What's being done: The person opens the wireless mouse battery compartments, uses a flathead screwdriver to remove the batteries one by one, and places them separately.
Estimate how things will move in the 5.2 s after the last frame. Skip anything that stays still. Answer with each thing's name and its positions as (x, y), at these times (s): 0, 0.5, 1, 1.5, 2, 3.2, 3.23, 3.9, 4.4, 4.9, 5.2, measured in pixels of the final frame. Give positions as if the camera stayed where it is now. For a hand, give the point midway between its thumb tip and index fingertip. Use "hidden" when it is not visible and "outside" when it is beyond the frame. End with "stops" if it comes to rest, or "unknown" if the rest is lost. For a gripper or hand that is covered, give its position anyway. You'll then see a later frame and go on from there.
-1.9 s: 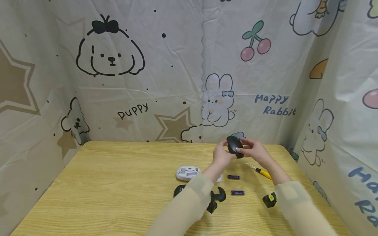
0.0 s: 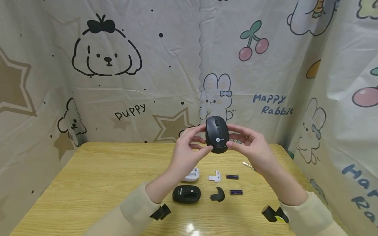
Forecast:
black wireless mouse: (217, 134) (206, 150) (197, 163) (195, 173) (192, 175) (194, 178) (194, 178) (194, 177) (194, 179) (194, 182) (193, 184)
left hand: (208, 136) (197, 152) (189, 165) (188, 175) (184, 177) (187, 176) (187, 176) (187, 177) (189, 179) (188, 181) (188, 182)
right hand: (225, 135) (216, 149) (205, 162) (203, 171) (200, 174) (200, 175) stops

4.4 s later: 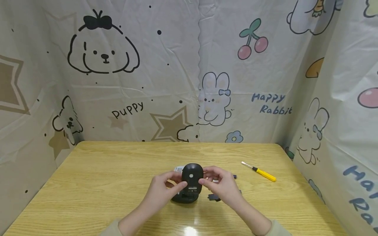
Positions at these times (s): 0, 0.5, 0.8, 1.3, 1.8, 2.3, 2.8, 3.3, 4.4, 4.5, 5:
black wireless mouse: (192, 179) (192, 182) (191, 184) (189, 196) (189, 204) (190, 201) (194, 191) (195, 187) (193, 191) stops
left hand: (187, 179) (186, 181) (185, 182) (185, 190) (185, 196) (187, 192) (189, 185) (194, 187) (191, 191) stops
right hand: (199, 174) (199, 174) (199, 177) (196, 182) (194, 190) (196, 188) (202, 181) (204, 179) (198, 186) stops

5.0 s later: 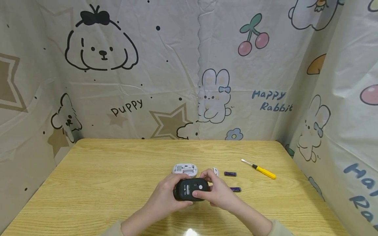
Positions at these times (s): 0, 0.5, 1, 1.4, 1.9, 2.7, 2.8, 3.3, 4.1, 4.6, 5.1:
black wireless mouse: (193, 189) (191, 189) (191, 187) (189, 187) (185, 186) (183, 185) (183, 185) (182, 183) stops
black battery cover: hidden hidden (207, 187) (209, 191) (212, 199) (218, 212) (218, 212) (218, 216) (221, 214) stops
purple battery: hidden hidden hidden (196, 192) (190, 191) (188, 189) (188, 189) (188, 186) stops
left hand: (191, 188) (190, 188) (189, 187) (188, 187) (182, 184) (181, 183) (181, 183) (180, 181) stops
right hand: (195, 184) (196, 183) (201, 178) (205, 179) (209, 188) (214, 200) (215, 201) (215, 204) (217, 203) (218, 201) (223, 187)

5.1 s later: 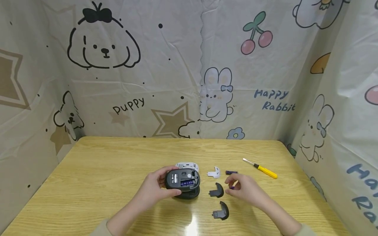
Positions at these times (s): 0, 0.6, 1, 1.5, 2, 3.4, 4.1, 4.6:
yellow flathead screwdriver: (261, 168) (261, 168) (261, 168) (261, 168) (260, 169) (260, 169) (259, 166) (257, 160)
right hand: (224, 186) (235, 170) (243, 163) (250, 162) (254, 163) (257, 167) (256, 164) (254, 158)

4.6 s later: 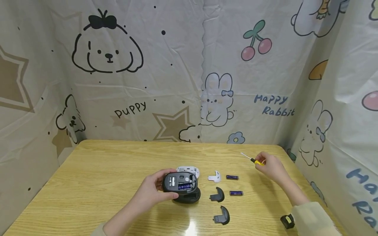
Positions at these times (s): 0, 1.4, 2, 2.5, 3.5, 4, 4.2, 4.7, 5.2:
black wireless mouse: (180, 184) (180, 181) (182, 175) (182, 174) (181, 176) (183, 177) stops
yellow flathead screwdriver: (258, 163) (254, 153) (248, 157) (239, 165) (225, 177) (223, 178) (224, 179) (225, 180) (228, 178)
purple battery: (185, 187) (186, 184) (187, 177) (188, 177) (188, 180) stops
left hand: (178, 181) (179, 178) (180, 173) (181, 173) (181, 174) stops
right hand: (255, 162) (247, 150) (241, 157) (231, 166) (218, 178) (216, 180) (216, 181) (220, 182) (222, 179)

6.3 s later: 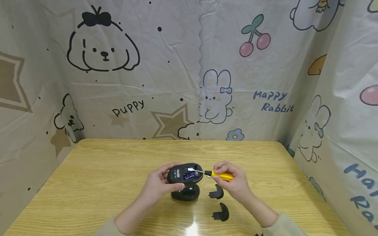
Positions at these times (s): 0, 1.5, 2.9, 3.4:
black wireless mouse: (185, 174) (182, 177) (183, 184) (182, 185)
yellow flathead screwdriver: (214, 174) (225, 165) (235, 154) (238, 156)
purple battery: (190, 176) (187, 180) (188, 187) (187, 188)
left hand: (182, 172) (180, 175) (181, 182) (181, 183)
right hand: (214, 174) (224, 164) (233, 153) (236, 155)

